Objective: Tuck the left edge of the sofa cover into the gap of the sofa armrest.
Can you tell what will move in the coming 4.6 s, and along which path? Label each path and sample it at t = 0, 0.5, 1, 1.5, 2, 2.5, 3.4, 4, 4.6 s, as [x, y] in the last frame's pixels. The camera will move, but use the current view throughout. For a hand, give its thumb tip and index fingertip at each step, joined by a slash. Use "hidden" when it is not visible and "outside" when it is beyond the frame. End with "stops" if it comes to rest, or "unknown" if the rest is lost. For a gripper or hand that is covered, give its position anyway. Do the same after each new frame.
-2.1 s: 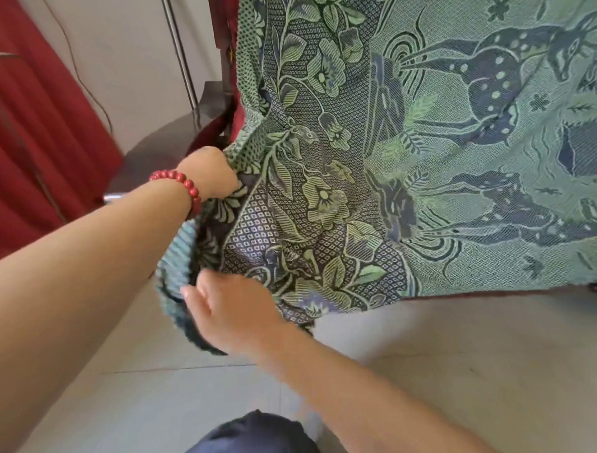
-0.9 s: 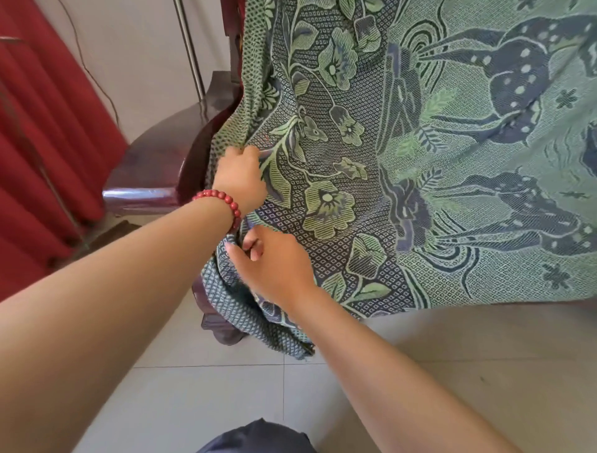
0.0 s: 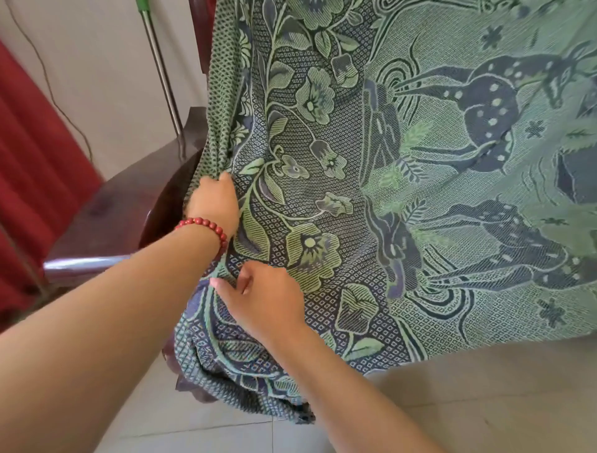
green deer-patterned sofa cover: [410, 191] [406, 193] [382, 172] [384, 163] [373, 165] [373, 156] [366, 161] [362, 158] [385, 168]
left hand: [221, 199]/[219, 187] [233, 170]/[222, 166] [208, 169]/[208, 148] [239, 164]/[231, 163] [233, 164]/[227, 170] [223, 157]/[221, 160] [236, 142]/[230, 143] [213, 146]/[212, 145] [252, 148]/[232, 162]
right hand: [212, 274]/[242, 291] [235, 245]/[258, 263] [237, 223]/[241, 240] [270, 206]/[281, 216] [287, 219]/[287, 214] [275, 197]/[278, 203] [282, 187]/[286, 179] [268, 182]/[267, 189] [286, 188]/[290, 181]

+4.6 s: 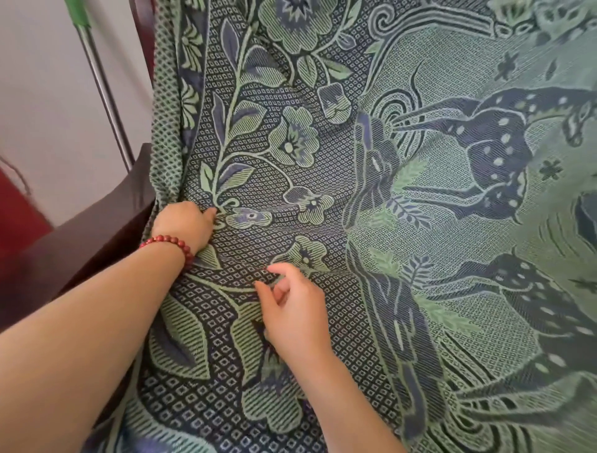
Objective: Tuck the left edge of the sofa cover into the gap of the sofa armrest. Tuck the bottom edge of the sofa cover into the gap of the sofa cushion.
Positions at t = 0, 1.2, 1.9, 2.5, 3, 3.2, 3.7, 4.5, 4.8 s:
green deer-patterned sofa cover: [392, 234] [525, 236] [525, 236] outside outside outside outside outside outside
left hand: [214, 206]/[188, 223] [409, 280]/[387, 267] outside outside outside outside outside outside outside
right hand: [256, 277]/[263, 262] [455, 301]/[449, 290] outside outside outside outside outside outside outside

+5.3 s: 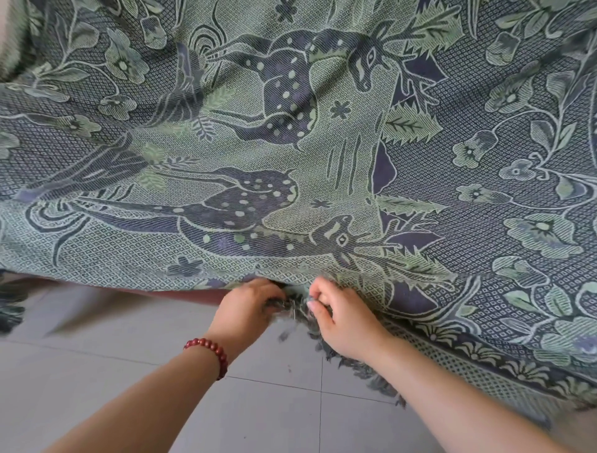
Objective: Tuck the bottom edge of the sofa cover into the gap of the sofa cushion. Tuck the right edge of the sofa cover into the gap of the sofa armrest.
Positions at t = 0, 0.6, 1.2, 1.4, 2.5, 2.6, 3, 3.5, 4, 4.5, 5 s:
green deer-patterned sofa cover: [294, 163] [283, 165] [293, 163] [310, 160] [337, 193] [337, 193] [337, 193] [337, 193] [508, 176] [508, 175] [510, 155]
left hand: [271, 309]/[284, 299] [269, 285]/[271, 277] [283, 300]/[288, 296] [315, 270]/[316, 262] [440, 188]/[443, 184] [457, 192]/[460, 187] [547, 198]/[546, 193] outside [581, 234]/[561, 204] [580, 229]/[563, 200] [574, 181]/[567, 173]
right hand: [310, 299]/[312, 301] [294, 299]/[287, 280] [284, 310]/[290, 299] [314, 269]/[316, 259] [473, 194]/[479, 184] [490, 198]/[497, 188] [562, 204]/[570, 195] outside [581, 217]/[584, 206] [578, 209]/[584, 197] outside

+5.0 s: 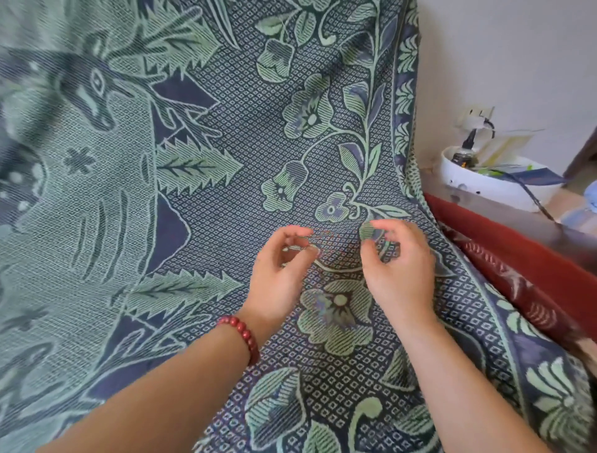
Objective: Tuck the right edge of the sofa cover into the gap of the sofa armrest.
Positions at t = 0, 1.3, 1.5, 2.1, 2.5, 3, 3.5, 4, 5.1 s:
green deer-patterned sofa cover: [224, 224] [282, 210] [269, 212] [251, 210] [255, 220] [256, 222] [200, 227] stops
left hand: [318, 251]/[317, 235] [389, 251]/[387, 233] [379, 247]/[379, 230] [363, 243]/[359, 226] [356, 244]/[355, 227] [365, 244]/[363, 226] [295, 224]/[295, 215] outside outside
right hand: [365, 242]/[368, 225] [381, 243]/[415, 221] [358, 232]/[400, 223] [381, 223]/[388, 216] [366, 234]/[399, 217] [392, 257]/[412, 236] [310, 220]/[342, 189] outside/[17, 184] outside

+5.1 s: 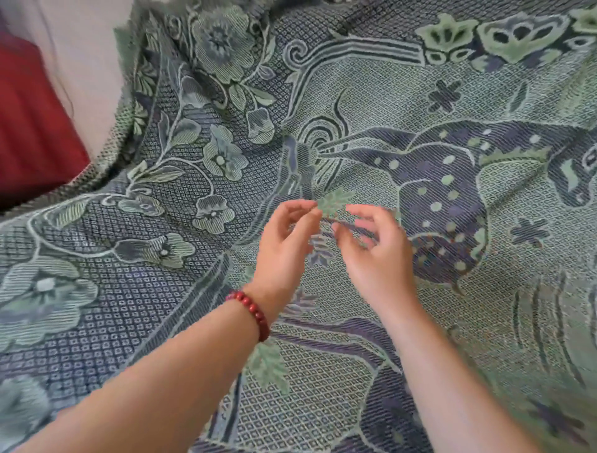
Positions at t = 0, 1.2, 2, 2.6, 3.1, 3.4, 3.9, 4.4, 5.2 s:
green deer-patterned sofa cover: [336, 262] [336, 262] [225, 177] [222, 184] [225, 189] [232, 190] [225, 190] [236, 191] [213, 184]
left hand: [321, 210]/[322, 205] [103, 136]/[112, 139] [153, 176]/[143, 172] [158, 186]/[146, 167] [158, 184]/[159, 178] [160, 158]/[155, 160] [151, 164]/[155, 175] [136, 172]/[133, 165] [124, 186]/[126, 194]
right hand: [332, 225]/[343, 208] [140, 160]/[140, 152] [131, 163]/[132, 155] [131, 169]/[133, 159] [130, 178]/[129, 167] [130, 171]/[131, 160] [124, 191]/[127, 184] [112, 193]/[120, 188] [94, 172]/[93, 161]

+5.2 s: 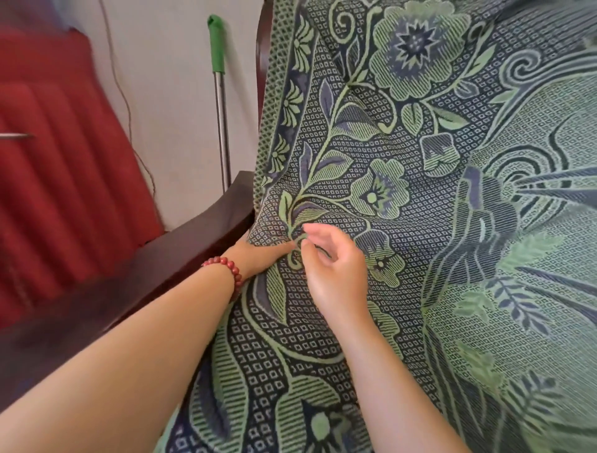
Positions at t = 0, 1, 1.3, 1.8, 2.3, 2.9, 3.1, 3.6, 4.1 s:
green deer-patterned sofa cover: [429, 243] [420, 297] [426, 312] [430, 343] [431, 326] [435, 313] [435, 312] [449, 313] [456, 305]
left hand: [301, 243]/[276, 244] [263, 321]/[240, 318] [272, 325]/[241, 331] [235, 362]/[240, 352] [269, 323]/[236, 323] [256, 299]/[227, 301] [265, 311]/[234, 307] [252, 293]/[226, 299] [275, 245]/[242, 223]
right hand: [303, 241]/[299, 224] [279, 291]/[269, 273] [278, 291]/[268, 269] [264, 306]/[250, 287] [266, 308]/[254, 288] [291, 298]/[281, 278] [300, 303]/[290, 285] [320, 306]/[311, 286] [346, 271]/[338, 251]

